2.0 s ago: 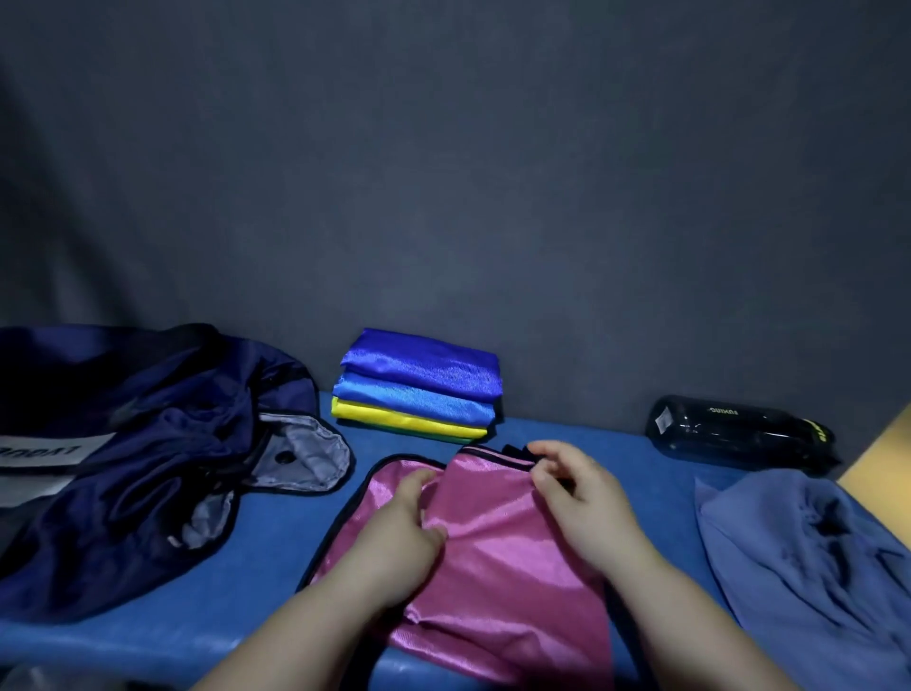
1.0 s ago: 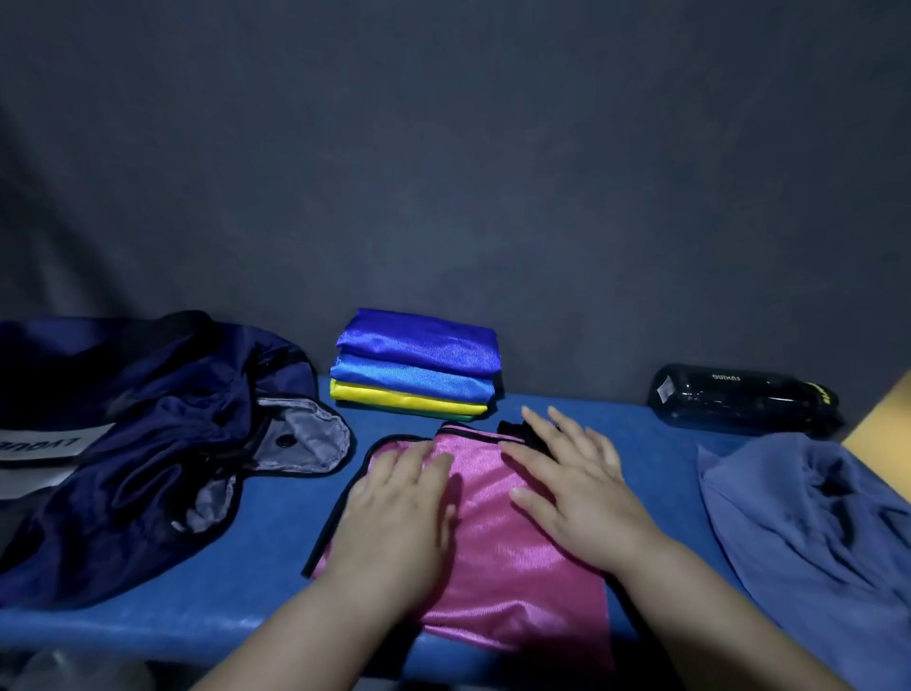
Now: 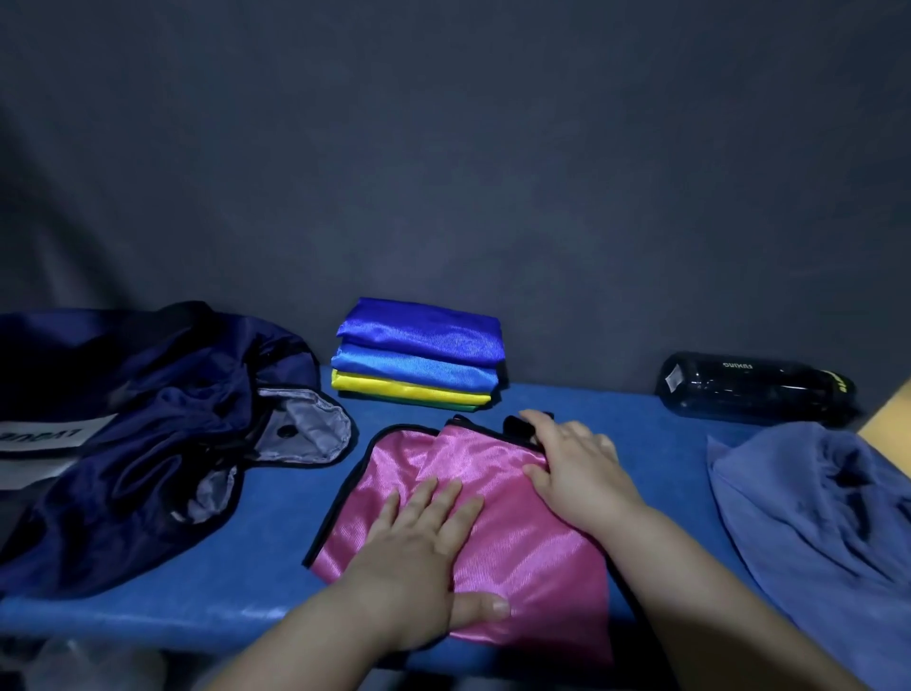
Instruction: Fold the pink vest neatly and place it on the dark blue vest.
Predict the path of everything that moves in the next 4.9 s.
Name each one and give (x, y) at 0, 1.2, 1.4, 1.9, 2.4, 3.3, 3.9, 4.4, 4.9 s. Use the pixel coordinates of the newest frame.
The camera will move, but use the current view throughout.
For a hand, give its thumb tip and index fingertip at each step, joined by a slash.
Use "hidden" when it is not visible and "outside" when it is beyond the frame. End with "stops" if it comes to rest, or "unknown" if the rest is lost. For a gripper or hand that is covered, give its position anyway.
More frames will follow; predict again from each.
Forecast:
pink satin vest: (487, 534) (553, 533) (553, 532) (560, 530) (557, 529) (556, 532) (553, 531) (556, 532) (543, 535)
left hand: (507, 605)/(483, 485) (554, 599)/(535, 487) (549, 598)/(521, 490) (575, 610)/(550, 509) (541, 596)/(510, 550) (562, 630)/(551, 508) (558, 629)/(546, 506) (548, 614)/(546, 502) (424, 561)/(483, 532)
right hand: (525, 454)/(518, 403) (589, 570)/(581, 486) (637, 563)/(609, 478) (669, 562)/(677, 545) (690, 537)/(709, 530) (689, 616)/(688, 616) (676, 622)/(707, 612) (693, 619)/(693, 564) (659, 617)/(626, 557)

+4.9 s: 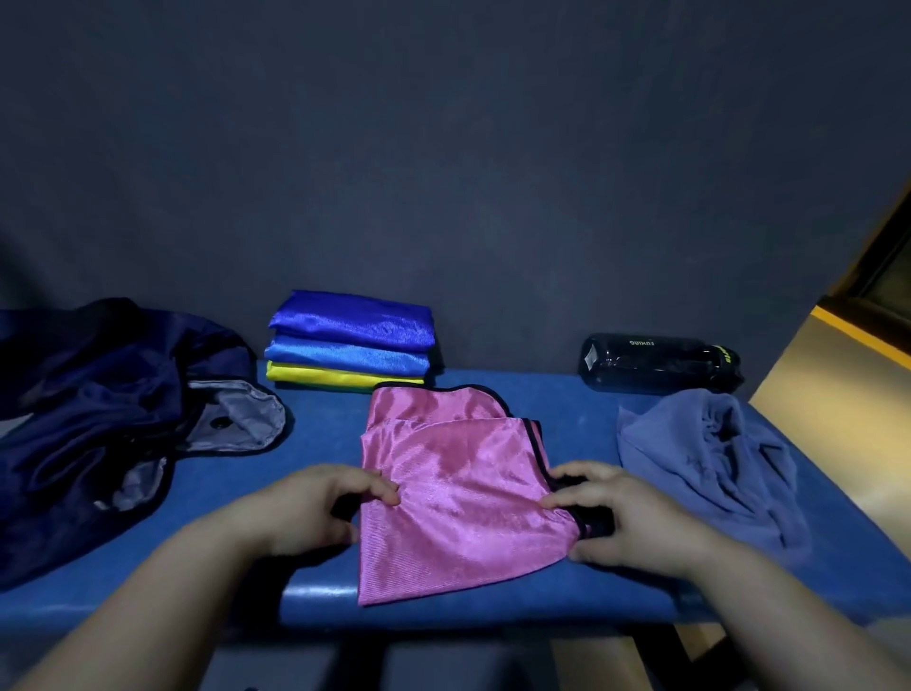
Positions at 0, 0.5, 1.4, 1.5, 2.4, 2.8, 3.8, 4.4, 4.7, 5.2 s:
pink satin vest: (463, 496) (466, 477) (464, 472) (466, 472) (472, 481) (473, 476) (465, 474) (482, 503) (482, 508) (511, 371)
left hand: (357, 532)/(406, 495) (398, 488)/(409, 484) (404, 463)/(376, 411) (403, 468)/(379, 414) (409, 463)/(409, 445) (462, 502)/(461, 437) (388, 464)/(385, 424) (420, 469)/(404, 464) (450, 422)/(409, 430) (424, 347)/(421, 318)
right hand: (563, 558)/(534, 507) (566, 504)/(566, 503) (536, 431)/(572, 438) (529, 483)/(567, 475) (556, 508)/(568, 471) (492, 456)/(498, 412) (532, 456)/(555, 454) (534, 491)/(566, 444) (526, 466)/(526, 456) (573, 331)/(563, 315)

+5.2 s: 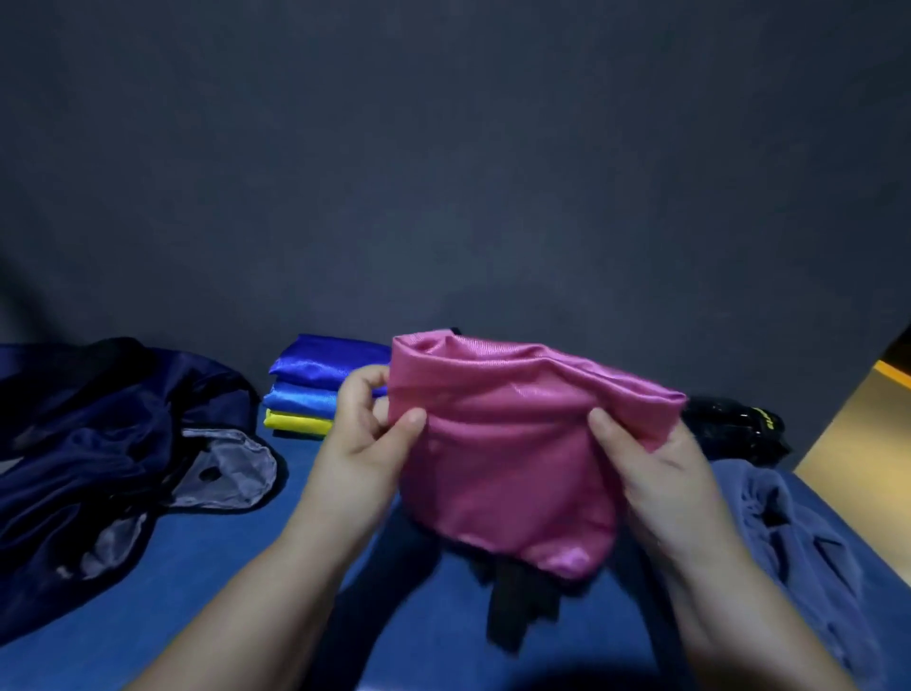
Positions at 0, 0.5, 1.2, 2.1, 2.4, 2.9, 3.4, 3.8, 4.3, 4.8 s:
pink satin vest: (515, 449) (510, 561) (530, 587) (538, 583) (523, 581) (518, 585) (535, 572) (504, 583) (508, 580) (495, 585)
left hand: (420, 414)/(417, 382) (450, 676)/(477, 563) (485, 660)/(478, 626) (489, 595)/(489, 592) (474, 612)/(506, 606) (461, 684)/(490, 585) (447, 585)/(454, 575) (415, 534)/(406, 526) (498, 593)/(487, 578) (451, 567)/(448, 510)
right hand: (588, 408)/(576, 386) (579, 612)/(578, 602) (614, 662)/(620, 629) (595, 577)/(636, 609) (585, 611)/(563, 583) (601, 678)/(566, 575) (614, 604)/(600, 599) (575, 559)/(595, 580) (533, 594)/(515, 518) (579, 576)/(561, 516)

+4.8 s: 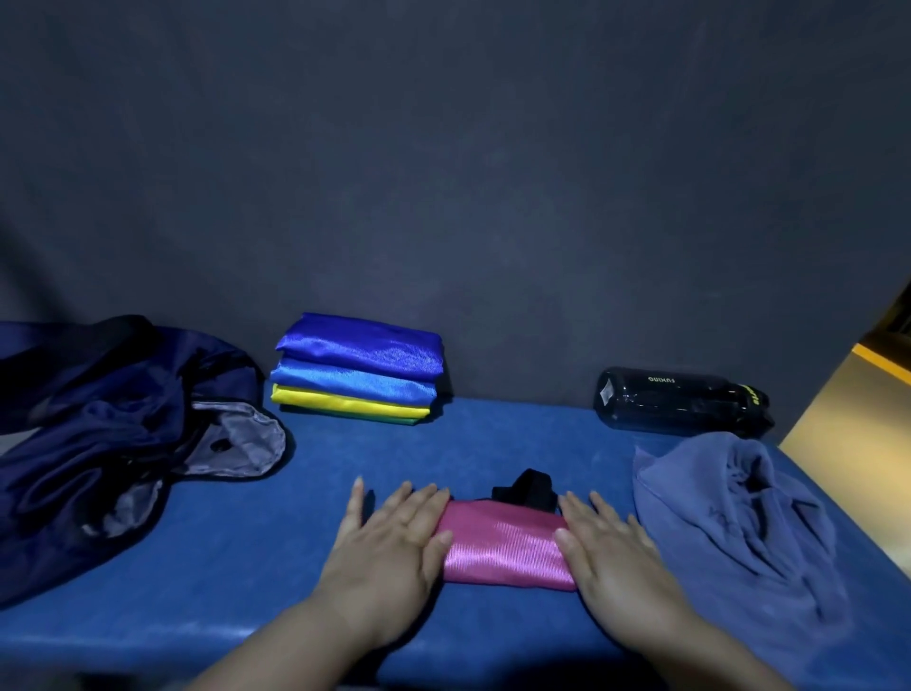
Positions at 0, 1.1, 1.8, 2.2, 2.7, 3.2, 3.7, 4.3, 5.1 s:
pink satin vest: (495, 543) (458, 466) (364, 327) (364, 322) (362, 332) (358, 335) (358, 332) (365, 329) (375, 330)
left hand: (456, 524)/(450, 477) (382, 444)/(373, 425) (304, 314)/(279, 303) (344, 324)/(359, 314) (356, 335)/(363, 325) (356, 346)/(361, 333) (355, 340)/(361, 331) (357, 334)/(359, 325) (337, 315)/(336, 283)
right hand: (574, 530)/(557, 484) (505, 491)/(509, 465) (420, 326)/(418, 294) (410, 312)/(405, 290) (392, 306)/(398, 302) (362, 329)/(391, 317) (365, 329)/(394, 325) (351, 322)/(392, 335) (391, 346)/(424, 323)

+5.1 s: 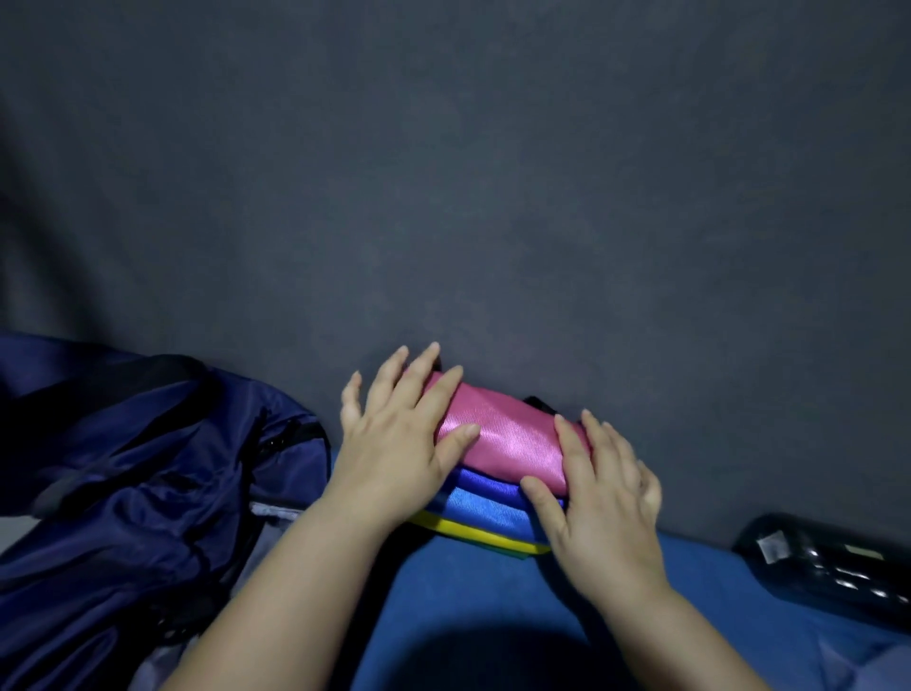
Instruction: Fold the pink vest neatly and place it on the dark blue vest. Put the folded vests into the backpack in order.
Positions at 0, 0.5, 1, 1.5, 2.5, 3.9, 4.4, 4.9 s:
navy backpack with white label: (128, 506) (128, 506) (128, 506) (128, 506) outside outside outside outside
left hand: (474, 424)/(457, 360) (454, 440)/(434, 369) (372, 510)/(340, 434) (58, 674)/(41, 566) (7, 604)/(67, 589) outside/(483, 663) outside/(394, 683) outside/(391, 671)
right hand: (531, 469)/(557, 424) (535, 480)/(570, 405) (530, 667)/(513, 569) (325, 592)/(367, 540) (140, 522)/(254, 479) (712, 674)/outside (689, 688)/(707, 662) outside

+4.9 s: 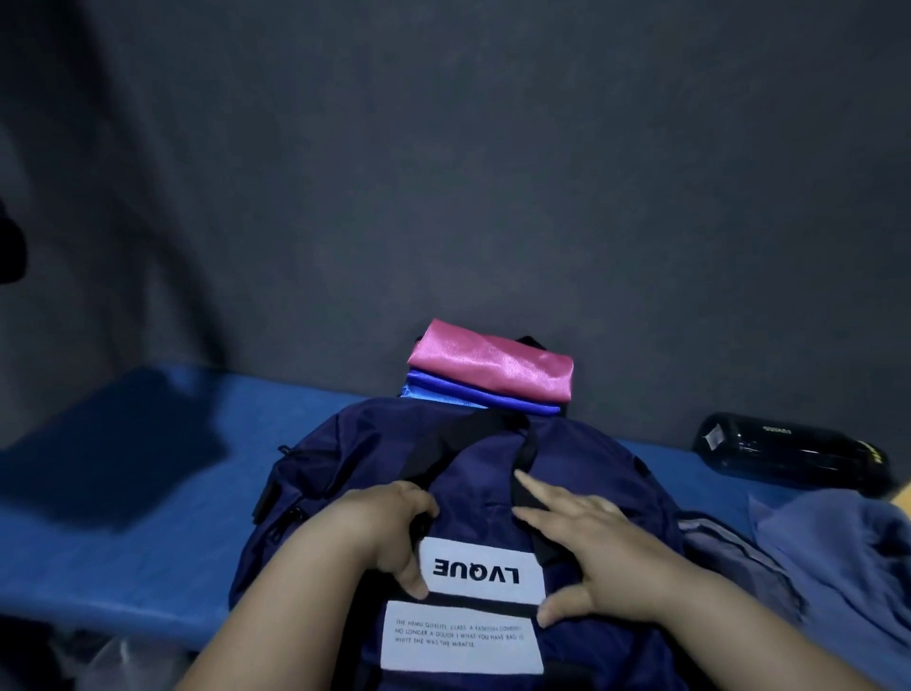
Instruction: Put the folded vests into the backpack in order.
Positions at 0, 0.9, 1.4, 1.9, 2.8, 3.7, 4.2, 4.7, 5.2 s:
navy backpack with white label: (470, 556) (472, 532) (485, 526) (484, 516) (483, 519) (478, 525) (478, 519) (480, 522) (485, 515)
left hand: (417, 593)/(440, 505) (426, 422)/(419, 422) (478, 481)/(492, 440) (474, 471)/(453, 410) (474, 481)/(461, 426) (462, 485)/(451, 434) (481, 477)/(458, 434) (522, 497)/(499, 452) (512, 466)/(499, 412)
right hand: (534, 626)/(502, 502) (558, 477)/(574, 485) (552, 433)/(571, 433) (510, 480)/(540, 456) (531, 500)/(528, 439) (538, 501)/(523, 442) (536, 500)/(519, 448) (537, 499)/(520, 451) (543, 430)/(545, 432)

